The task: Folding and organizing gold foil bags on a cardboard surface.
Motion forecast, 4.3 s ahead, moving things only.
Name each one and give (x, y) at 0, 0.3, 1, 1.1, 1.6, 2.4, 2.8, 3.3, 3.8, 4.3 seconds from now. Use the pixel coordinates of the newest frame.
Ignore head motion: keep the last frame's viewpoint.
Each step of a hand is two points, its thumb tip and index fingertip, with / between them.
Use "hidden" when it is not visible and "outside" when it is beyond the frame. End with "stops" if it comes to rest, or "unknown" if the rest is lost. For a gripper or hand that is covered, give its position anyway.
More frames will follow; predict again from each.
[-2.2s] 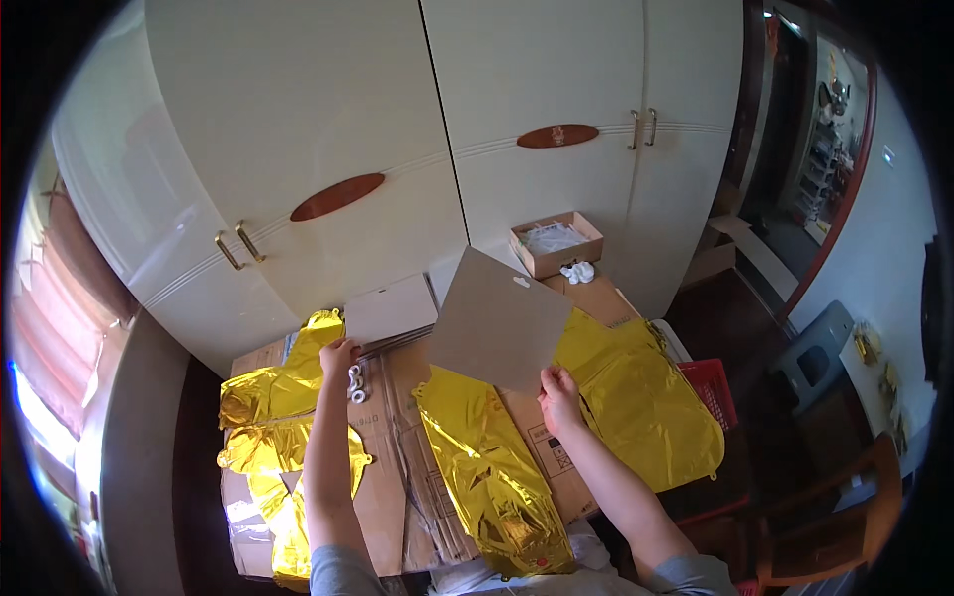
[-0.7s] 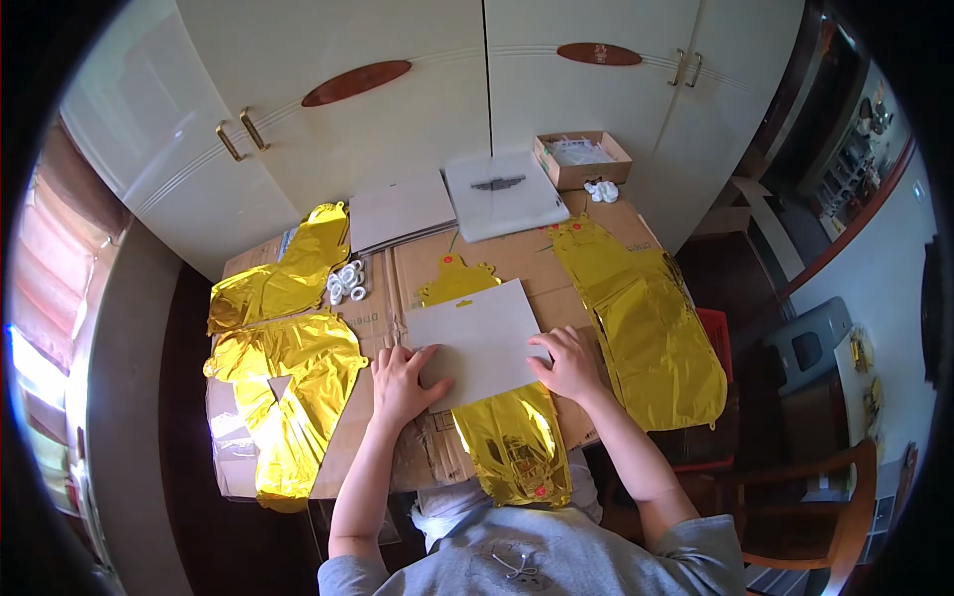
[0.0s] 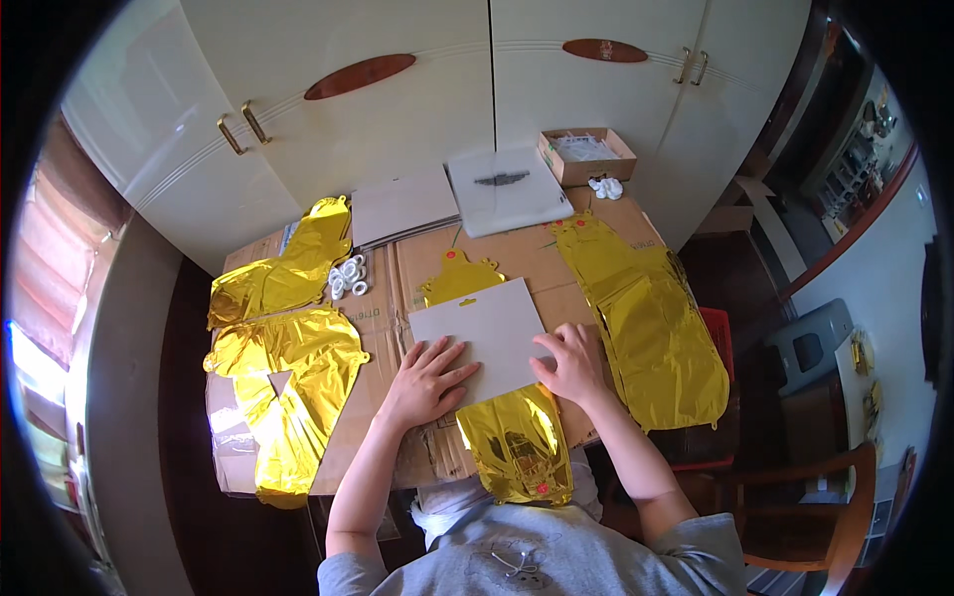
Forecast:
long gold foil balloon with red dots: (499, 402) (499, 402) (499, 402) (499, 402) (499, 402) (499, 402) (503, 416) (507, 431) (487, 341) (482, 337)
left hand: (461, 390)/(477, 365) (461, 390)/(478, 366) (462, 390)/(478, 368) (462, 390)/(479, 367) (462, 389)/(477, 363) (464, 459)/(492, 424) (491, 473)/(517, 450) (483, 432)/(489, 416) (453, 330)/(443, 333) (443, 323)/(414, 293)

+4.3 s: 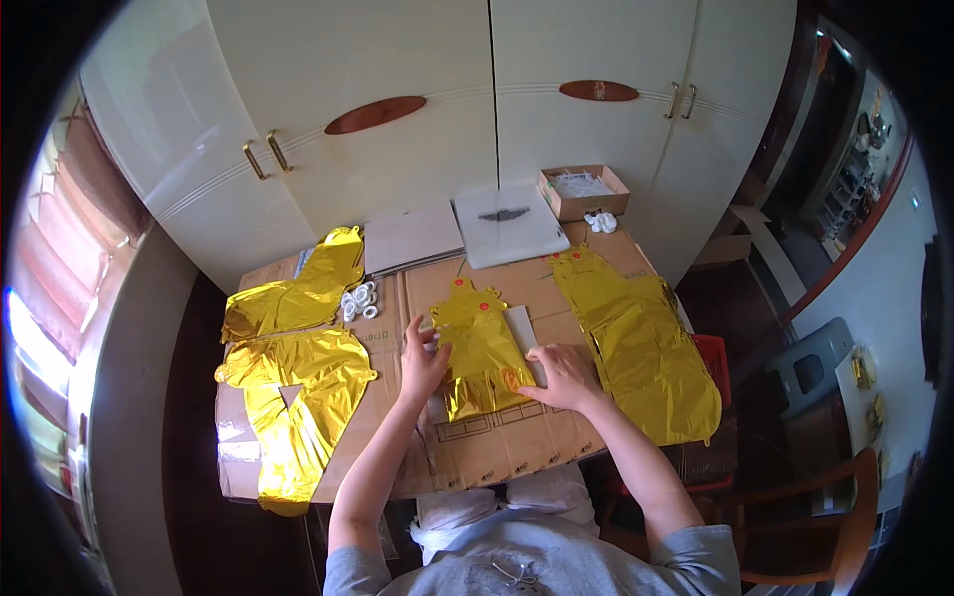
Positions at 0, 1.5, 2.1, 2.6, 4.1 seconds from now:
grey cardboard backing card with hang slot: (480, 362) (479, 362) (481, 362) (481, 394) (491, 403)
long gold foil balloon with red dots: (481, 353) (481, 348) (482, 346) (484, 371) (486, 380)
left hand: (448, 347)/(421, 318) (528, 454)/(515, 393) (527, 451)/(516, 393) (534, 486)/(522, 427) (541, 484)/(530, 425)
right hand: (523, 385)/(533, 359) (527, 396)/(525, 353) (523, 399)/(524, 349) (533, 426)/(527, 380) (525, 348)/(529, 346)

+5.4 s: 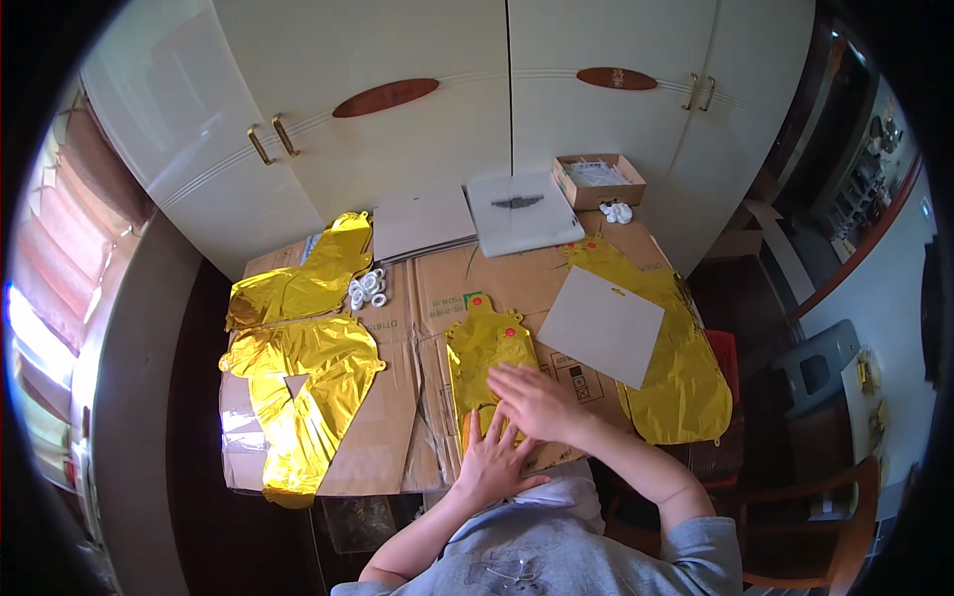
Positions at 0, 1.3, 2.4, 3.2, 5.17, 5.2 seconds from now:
grey cardboard backing card with hang slot: (601, 326) (601, 326) (595, 324) (588, 302) (501, 418) (501, 418)
long gold foil balloon with red dots: (490, 367) (490, 367) (490, 367) (490, 367) (489, 344) (488, 344)
left hand: (547, 479)/(540, 427) (533, 482)/(516, 434) (522, 478)/(501, 425) (503, 470)/(492, 438) unknown
right hand: (503, 405)/(493, 380) (503, 392)/(510, 353) (607, 352)/(612, 294) (657, 257)/(646, 249) (510, 350)/(508, 320) (512, 351)/(509, 323)

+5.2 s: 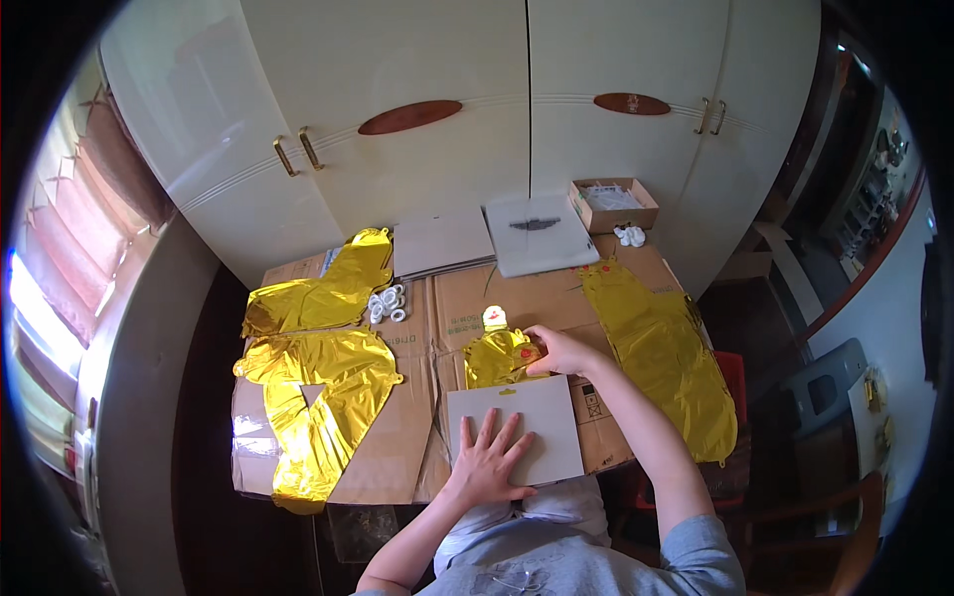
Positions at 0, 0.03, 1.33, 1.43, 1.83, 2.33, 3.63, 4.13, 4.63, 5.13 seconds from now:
long gold foil balloon with red dots: (501, 362) (500, 363) (499, 372) (497, 369) (498, 360) (496, 369) (508, 409) stops
right hand: (521, 369)/(520, 339) (523, 370)/(521, 343) (519, 370)/(518, 360) (518, 369)/(517, 359) (521, 366)/(526, 355) (510, 373)/(510, 357) (531, 435)/(520, 424) (533, 444)/(527, 428) (532, 488)/(526, 444) (534, 485)/(532, 435)

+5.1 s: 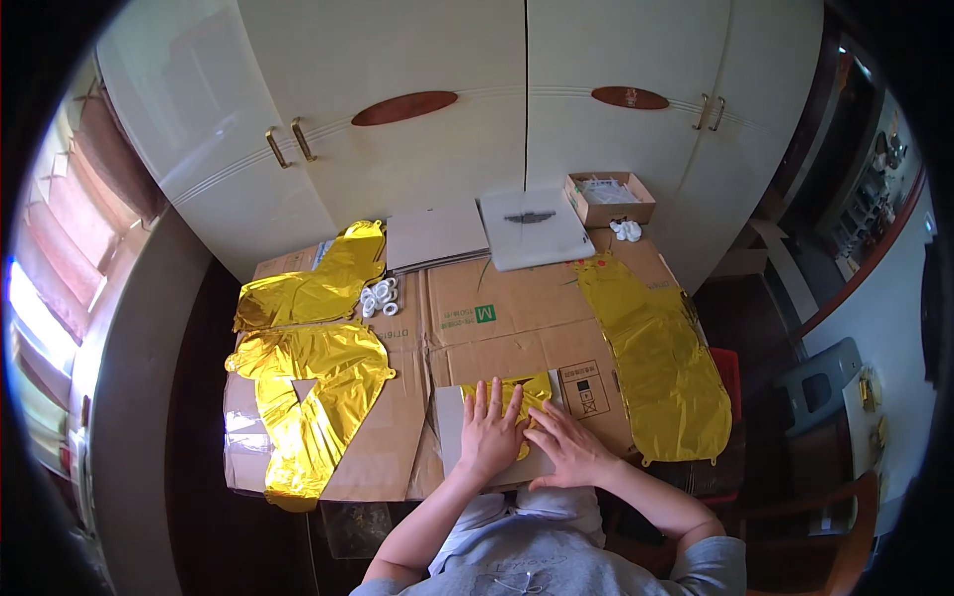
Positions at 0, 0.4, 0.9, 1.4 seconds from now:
left hand: (525, 421)/(518, 387) (528, 420)/(518, 385) (502, 425)/(472, 390) (520, 399)/(533, 364)
right hand: (529, 481)/(528, 431) (522, 411)/(523, 375) (519, 422)/(532, 370) (521, 421)/(538, 370)

